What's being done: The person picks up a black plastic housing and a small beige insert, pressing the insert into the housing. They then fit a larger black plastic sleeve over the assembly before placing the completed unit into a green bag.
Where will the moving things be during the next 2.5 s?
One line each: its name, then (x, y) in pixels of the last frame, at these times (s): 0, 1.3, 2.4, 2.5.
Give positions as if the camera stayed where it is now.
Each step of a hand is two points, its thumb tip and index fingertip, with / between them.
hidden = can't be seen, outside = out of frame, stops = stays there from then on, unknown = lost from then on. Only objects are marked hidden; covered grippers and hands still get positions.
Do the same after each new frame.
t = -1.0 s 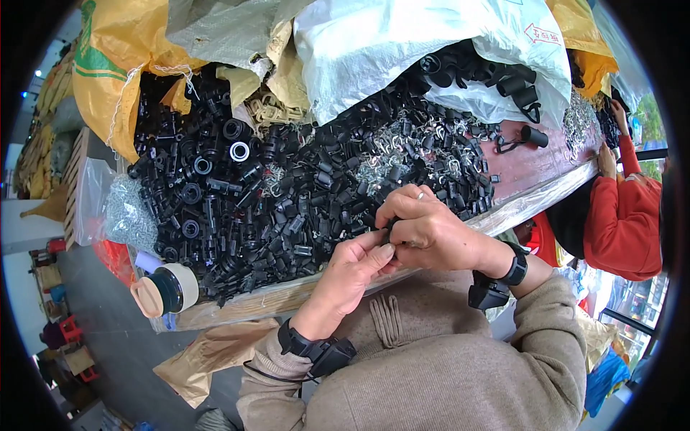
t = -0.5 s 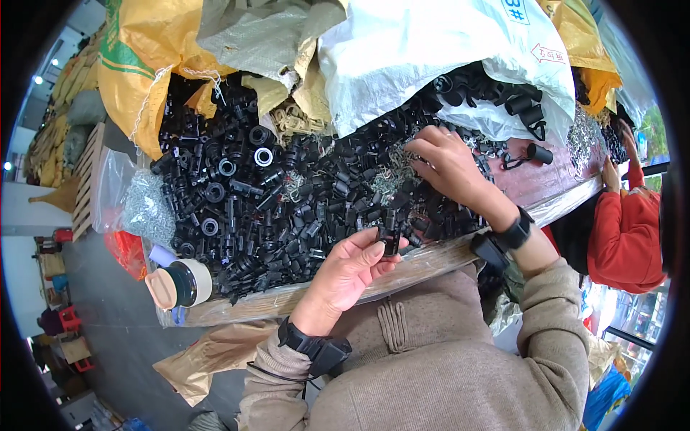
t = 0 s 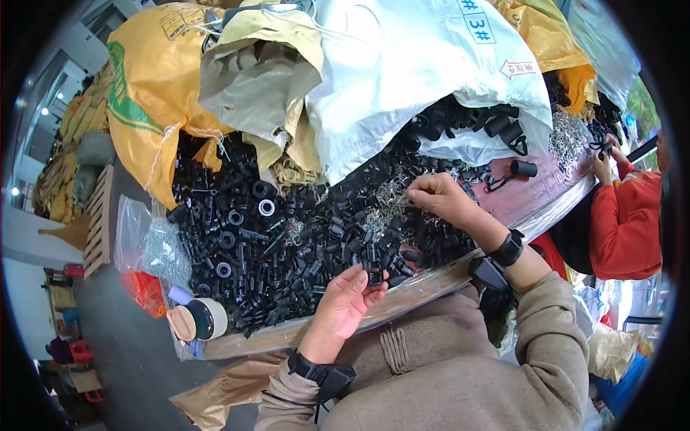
small metal wire clip: (406, 198) (403, 273) (386, 284) (387, 283)
left hand: (361, 274)/(375, 266) (375, 277)/(386, 264) (372, 287)/(381, 273) (368, 288)/(376, 274)
right hand: (409, 197)/(412, 200) (410, 268)/(414, 264) (395, 279)/(401, 266) (392, 276)/(398, 263)

